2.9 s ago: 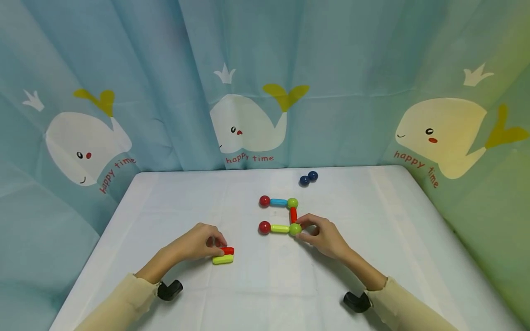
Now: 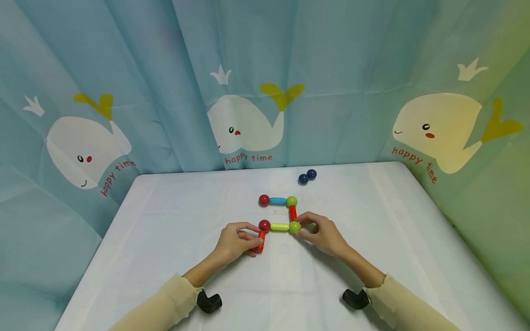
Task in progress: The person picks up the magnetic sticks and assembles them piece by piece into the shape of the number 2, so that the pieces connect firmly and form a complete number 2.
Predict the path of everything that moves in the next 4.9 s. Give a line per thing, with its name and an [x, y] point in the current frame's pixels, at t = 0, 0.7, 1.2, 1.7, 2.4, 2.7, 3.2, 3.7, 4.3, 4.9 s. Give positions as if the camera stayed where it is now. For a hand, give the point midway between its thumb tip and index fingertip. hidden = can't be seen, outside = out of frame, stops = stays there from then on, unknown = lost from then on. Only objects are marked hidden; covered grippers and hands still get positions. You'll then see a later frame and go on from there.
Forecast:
left hand: [272, 238] [273, 237] [273, 238] [276, 222] stops
right hand: [306, 228] [306, 228] [307, 228] [306, 227] [307, 224] [307, 224] [316, 189] [321, 173] [321, 169] [324, 173]

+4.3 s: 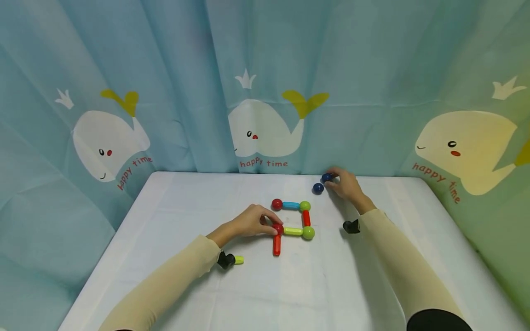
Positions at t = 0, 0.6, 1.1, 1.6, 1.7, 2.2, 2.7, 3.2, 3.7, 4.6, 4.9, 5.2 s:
dark blue magnetic ball: [326, 178] [330, 182] [339, 204] [329, 234] [324, 241] [296, 257] [285, 262] [286, 262] [287, 262] [282, 260] stops
left hand: [290, 230] [290, 230] [290, 230] [290, 230] [290, 229] [290, 230] [291, 230] [290, 241] stops
right hand: [337, 179] [340, 183] [350, 205] [340, 238] [334, 244] [308, 261] [296, 266] stops

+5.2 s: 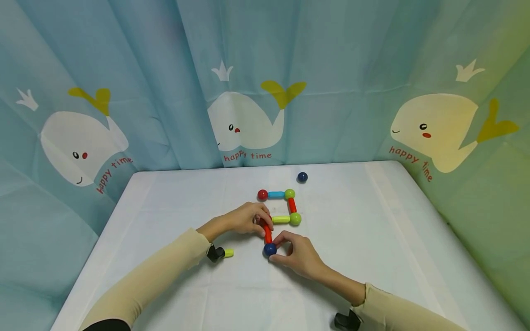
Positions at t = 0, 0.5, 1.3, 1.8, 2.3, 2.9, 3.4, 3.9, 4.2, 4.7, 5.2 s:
lime green magnetic stick: [225, 254] [225, 254] [225, 254] [225, 254] [225, 254] [225, 254] [223, 254] [226, 254] [232, 254] [258, 247] [290, 241]
left hand: [279, 232] [280, 232] [279, 223] [278, 220] stops
right hand: [281, 253] [281, 253] [281, 252] [280, 252] [266, 247] [240, 251] [238, 254] [241, 254] [248, 254] [274, 249] [304, 243]

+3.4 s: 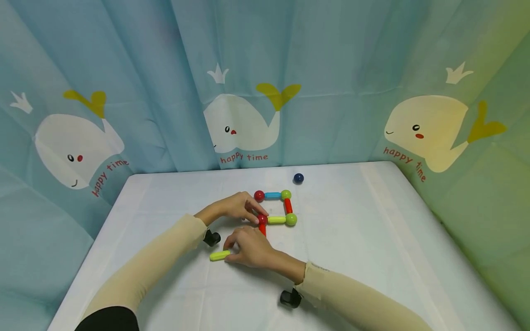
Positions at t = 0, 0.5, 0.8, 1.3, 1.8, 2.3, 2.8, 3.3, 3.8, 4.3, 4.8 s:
lime green magnetic stick: [220, 256] [223, 255] [229, 256] [255, 248] [286, 241] [287, 244] [282, 246] [281, 249] stops
right hand: [235, 255] [238, 255] [245, 255] [271, 250] [300, 244] [302, 247] [298, 248] [296, 251] [295, 249] [305, 198] [307, 177]

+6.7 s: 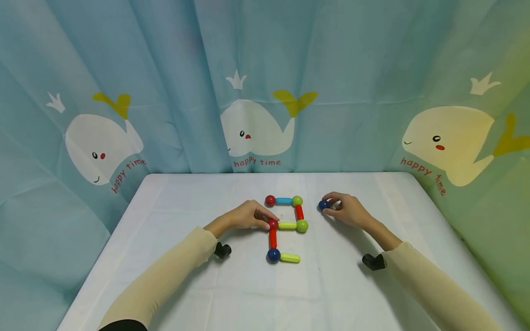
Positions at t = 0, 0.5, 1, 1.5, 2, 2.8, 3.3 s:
dark blue magnetic ball: [323, 205] [324, 225] [316, 242] [312, 250] stops
left hand: [284, 224] [284, 224] [284, 224] [284, 224] [286, 222] [301, 257] [301, 259]
right hand: [334, 207] [334, 227] [327, 245] [322, 253] stops

